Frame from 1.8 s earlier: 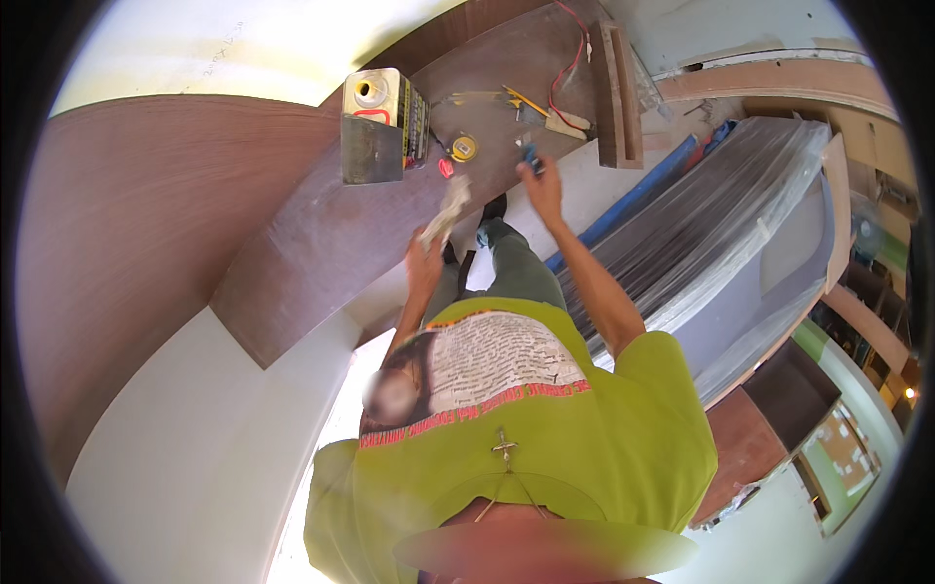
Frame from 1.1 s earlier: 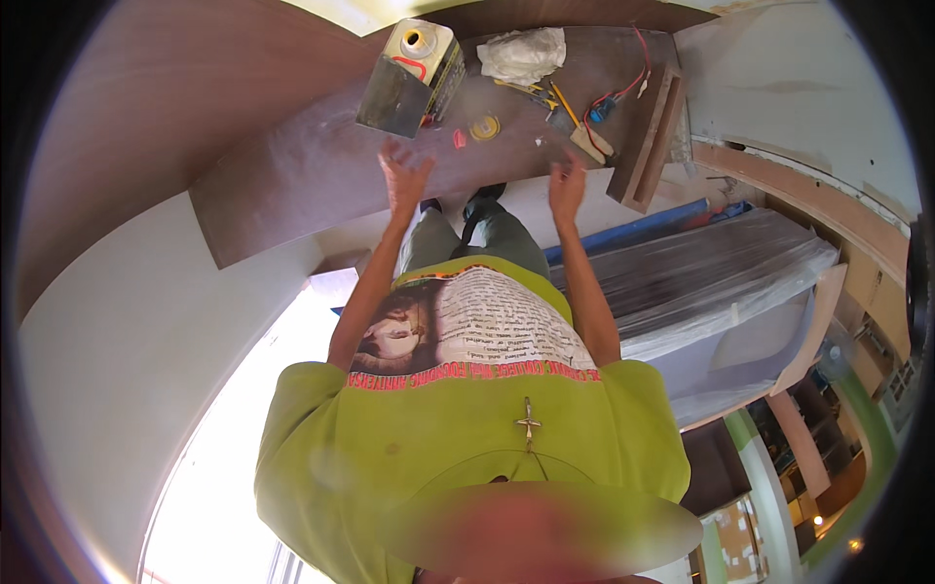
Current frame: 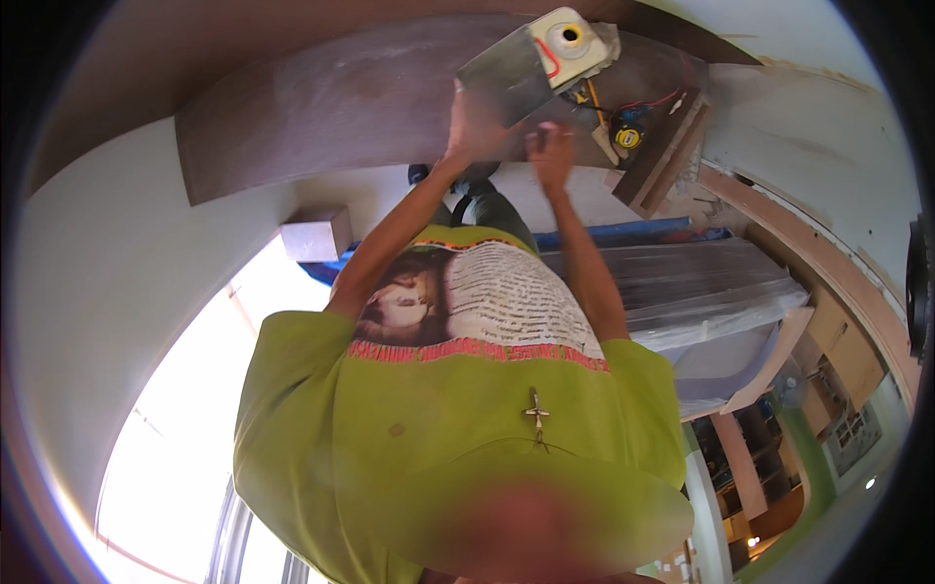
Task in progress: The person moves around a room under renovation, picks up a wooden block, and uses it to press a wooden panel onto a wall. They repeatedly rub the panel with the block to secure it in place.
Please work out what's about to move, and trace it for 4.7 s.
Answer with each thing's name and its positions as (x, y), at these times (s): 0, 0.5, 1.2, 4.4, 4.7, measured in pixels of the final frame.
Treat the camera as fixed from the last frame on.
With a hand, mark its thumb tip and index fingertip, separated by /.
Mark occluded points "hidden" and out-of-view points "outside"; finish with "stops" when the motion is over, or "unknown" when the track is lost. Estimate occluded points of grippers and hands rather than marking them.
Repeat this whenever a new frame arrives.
rectangular metal solvent can: (532, 67) (489, 76) (554, 111) hidden hidden
red can cap: (546, 130) (555, 124) (586, 87) hidden hidden
small plywood step stool: (316, 234) (316, 234) (316, 234) (288, 327) (285, 390)
left hand: (523, 117)/(497, 79) (481, 114)/(450, 76) (527, 136)/(514, 89) (352, 349)/(349, 350) (350, 343)/(348, 345)
right hand: (534, 135)/(551, 123) (541, 121)/(562, 108) (599, 101)/(612, 77) (280, 312)/(286, 300) (273, 379)/(277, 367)

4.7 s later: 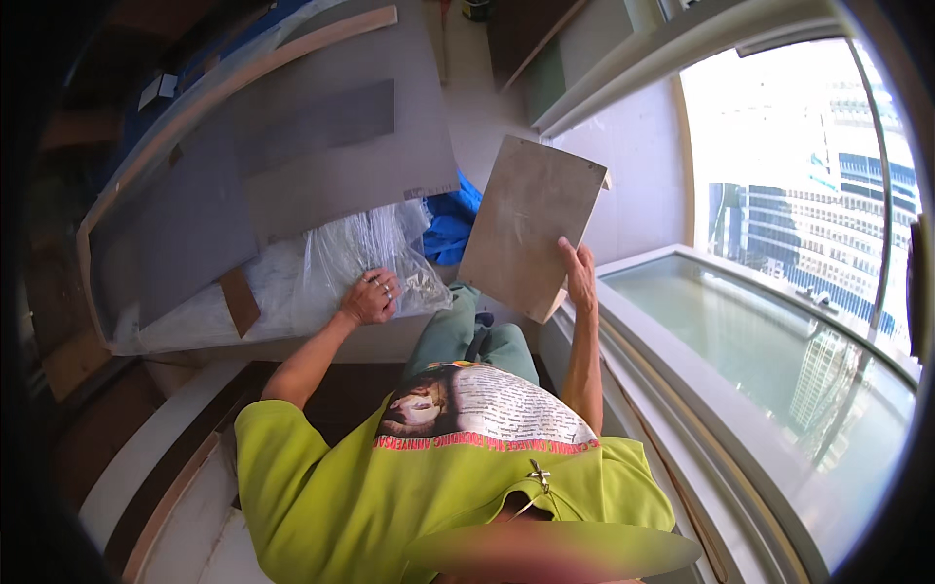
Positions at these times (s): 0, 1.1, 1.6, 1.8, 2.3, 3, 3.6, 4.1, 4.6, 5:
small plywood step stool: (532, 226) outside outside outside outside outside outside outside (199, 58) (205, 106)
left hand: (390, 301)/(397, 291) (438, 259)/(439, 257) (416, 238)/(417, 238) (422, 233)/(422, 233) (435, 169)/(434, 179) (332, 39)/(322, 46) (241, 34)/(235, 39) (276, 46)/(278, 54) (299, 5)/(304, 9) (255, 45)/(264, 49)
right hand: (562, 237)/(552, 240) outside outside outside outside outside outside outside (194, 50)/(197, 54) (199, 97)/(204, 100)

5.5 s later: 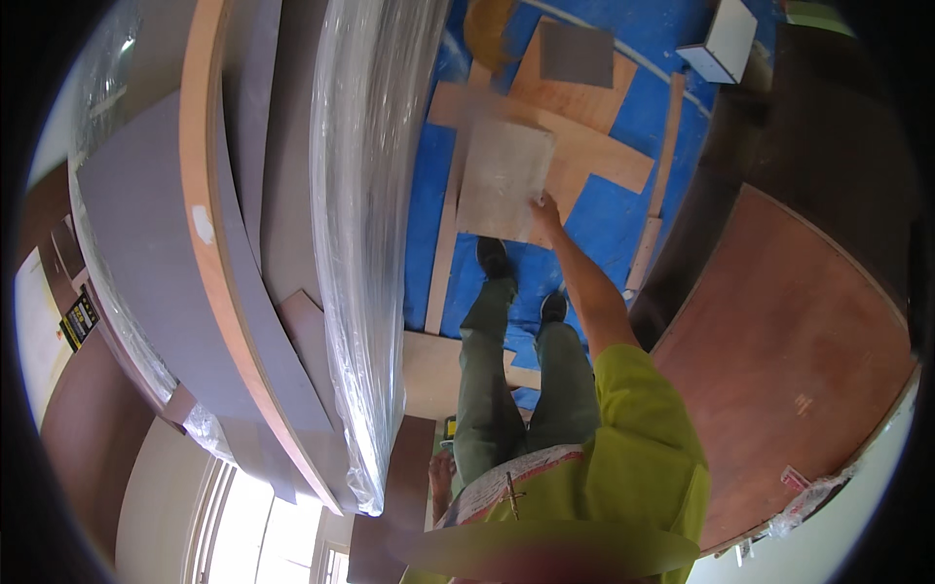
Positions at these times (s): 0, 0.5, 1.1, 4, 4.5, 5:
left hand: (445, 453)/(447, 449) (474, 334)/(465, 321) (603, 17)/(564, 15) unknown
right hand: (521, 196)/(532, 188) (550, 232)/(552, 214) unknown

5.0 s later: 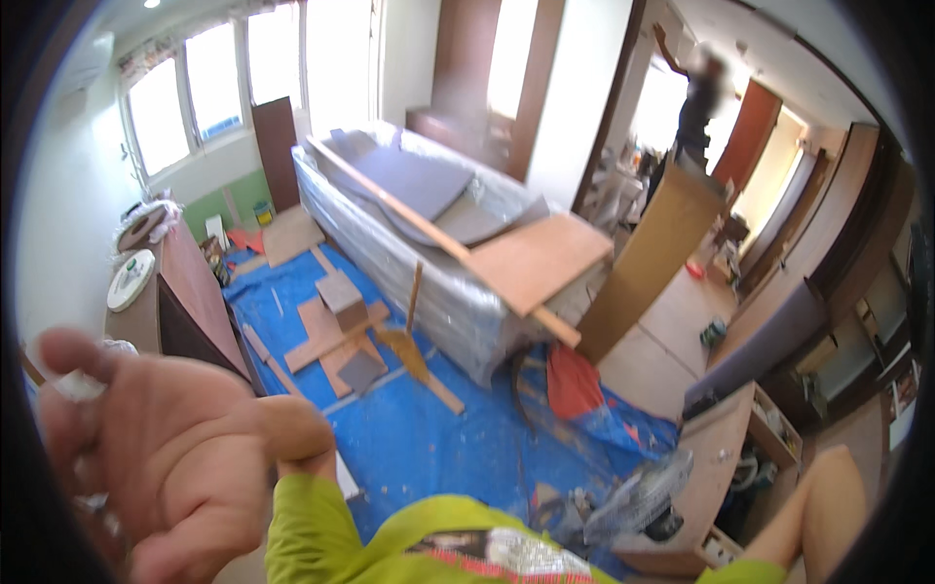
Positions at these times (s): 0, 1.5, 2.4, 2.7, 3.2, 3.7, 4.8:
left hand: (163, 563)/(108, 511) (336, 449)/(375, 470) (492, 469)/(491, 456) (470, 467)/(469, 454) (369, 403)/(367, 394) (348, 413)/(345, 409) (285, 302)/(282, 303)
right hand: (818, 462)/(841, 398) (467, 445)/(469, 434) (499, 487)/(501, 473) (475, 472)/(477, 458) (387, 423)/(388, 410) (376, 404)/(376, 395) (328, 267)/(328, 265)

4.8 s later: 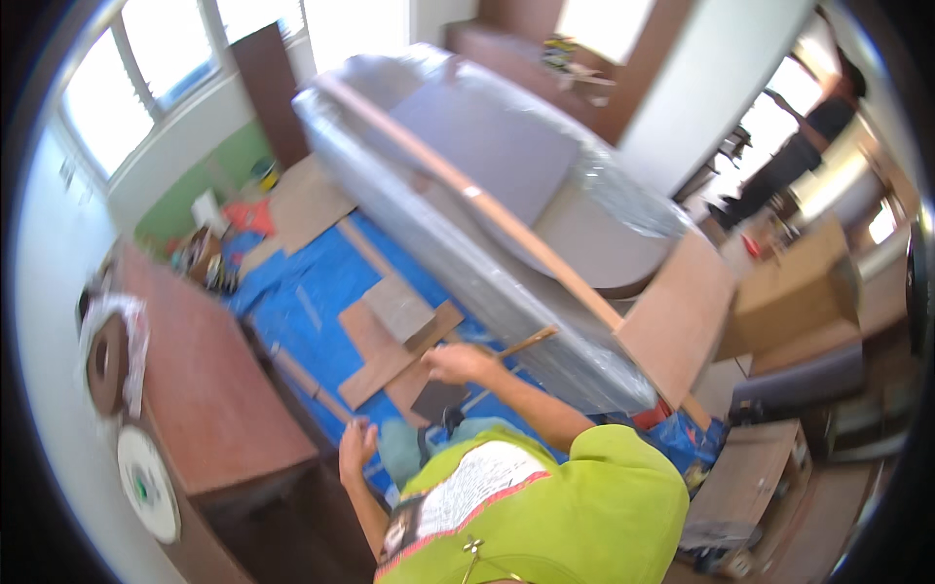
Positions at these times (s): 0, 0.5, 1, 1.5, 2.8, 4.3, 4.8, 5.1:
left hand: (375, 427)/(367, 422) (301, 350)/(299, 351) (246, 229)/(247, 230) (246, 182)/(247, 183) (282, 71)/(285, 73) (410, 26)/(413, 27) (455, 20)/(457, 23) (497, 25)/(501, 26)
right hand: (436, 377)/(429, 362) (362, 339)/(357, 330) (286, 233)/(291, 230) (274, 178)/(278, 177) (315, 100)/(317, 102) (411, 47)/(415, 50) (447, 47)/(452, 52) (477, 51)/(482, 56)

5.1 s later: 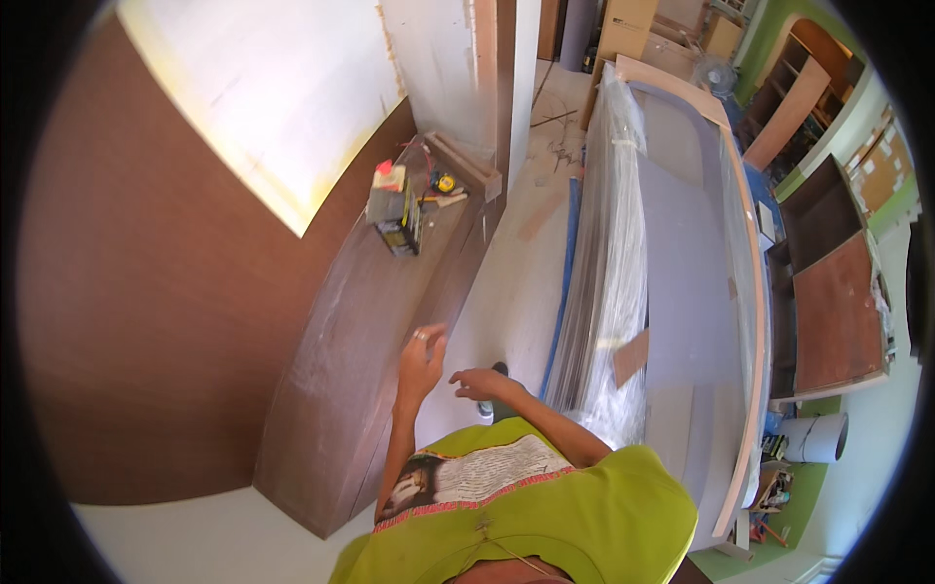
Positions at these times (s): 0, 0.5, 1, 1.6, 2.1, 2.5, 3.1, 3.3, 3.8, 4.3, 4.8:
left hand: (442, 338)/(441, 327) (511, 99)/(493, 91) (518, 77)/(494, 64) (504, 86)/(487, 70) (505, 84)/(487, 72) (521, 110)/(510, 104) (561, 71)/(560, 66) (562, 66)/(560, 63) (557, 45)/(552, 44) (549, 33)/(542, 32) (520, 13)/(516, 13)
right hand: (457, 394)/(453, 380) (574, 267)/(575, 259) (558, 182)/(555, 177) (549, 143)/(539, 140) (565, 136)/(557, 134) (578, 119)/(573, 118) (566, 87)/(560, 89) (556, 71)/(551, 70) (554, 47)/(550, 49) (545, 32)/(542, 33) (526, 30)/(523, 32)

